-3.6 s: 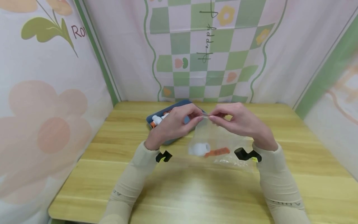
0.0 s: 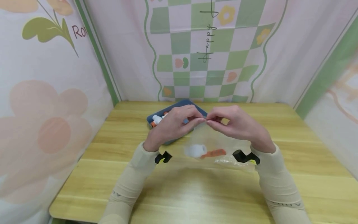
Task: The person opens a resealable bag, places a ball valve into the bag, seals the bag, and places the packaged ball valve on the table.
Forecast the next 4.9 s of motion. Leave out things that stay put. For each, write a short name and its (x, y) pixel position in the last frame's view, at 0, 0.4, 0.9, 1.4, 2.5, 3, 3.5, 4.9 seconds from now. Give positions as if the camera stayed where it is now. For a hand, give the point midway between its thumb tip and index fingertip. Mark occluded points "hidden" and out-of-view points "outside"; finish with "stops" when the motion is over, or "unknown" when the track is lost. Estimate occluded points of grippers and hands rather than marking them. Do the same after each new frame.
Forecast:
clear zip bag with white and orange ball valve: (205, 141) (206, 141) (204, 141) (200, 139) (198, 136) (197, 134) (195, 131) (194, 128)
left hand: (210, 123) (211, 123) (210, 121) (205, 119) (200, 115) (197, 113) (193, 109) (184, 103)

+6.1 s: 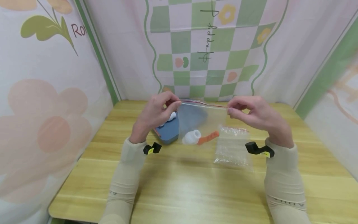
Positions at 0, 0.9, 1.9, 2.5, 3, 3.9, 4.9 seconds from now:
clear zip bag with white and orange ball valve: (202, 125) (217, 115) (229, 108) (230, 108) (228, 111) stops
left hand: (188, 105) (203, 108) (223, 95) (225, 113) (226, 133) (224, 142) (230, 163)
right hand: (237, 113) (242, 95) (253, 89) (251, 91) (248, 103) (247, 106) (235, 131)

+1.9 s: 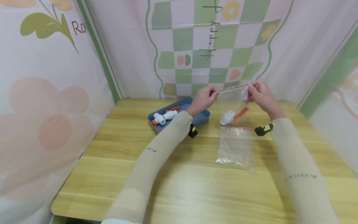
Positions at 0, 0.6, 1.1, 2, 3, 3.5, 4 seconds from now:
left hand: (225, 94) (227, 112) (228, 132) (226, 142) (233, 163) stops
right hand: (256, 87) (254, 89) (251, 101) (250, 105) (238, 130) (239, 130) (241, 130)

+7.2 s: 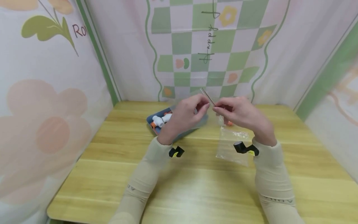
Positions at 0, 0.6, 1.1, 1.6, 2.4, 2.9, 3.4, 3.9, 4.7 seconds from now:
empty clear zip bag: (197, 113) (205, 102) (218, 103) (222, 103) (219, 105) (211, 106) (215, 109) (217, 113) (220, 118)
left hand: (216, 105) (220, 108) (225, 110) (222, 109) (221, 109) (220, 110) (221, 114) (224, 119) (223, 121)
right hand: (222, 112) (220, 112) (221, 111) (221, 110) (223, 113) (222, 112) (228, 114) (230, 117) (232, 121)

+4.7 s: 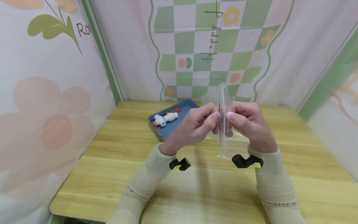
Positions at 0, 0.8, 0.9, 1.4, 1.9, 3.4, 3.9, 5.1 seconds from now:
empty clear zip bag: (222, 117) (224, 116) (225, 116) (223, 111) (222, 113) (217, 121) (218, 117) (216, 105)
left hand: (225, 120) (225, 119) (225, 119) (219, 114) (212, 110) (199, 115) (208, 110) (208, 107)
right hand: (234, 120) (238, 118) (238, 117) (241, 114) (243, 113) (245, 111) (245, 108) (225, 105)

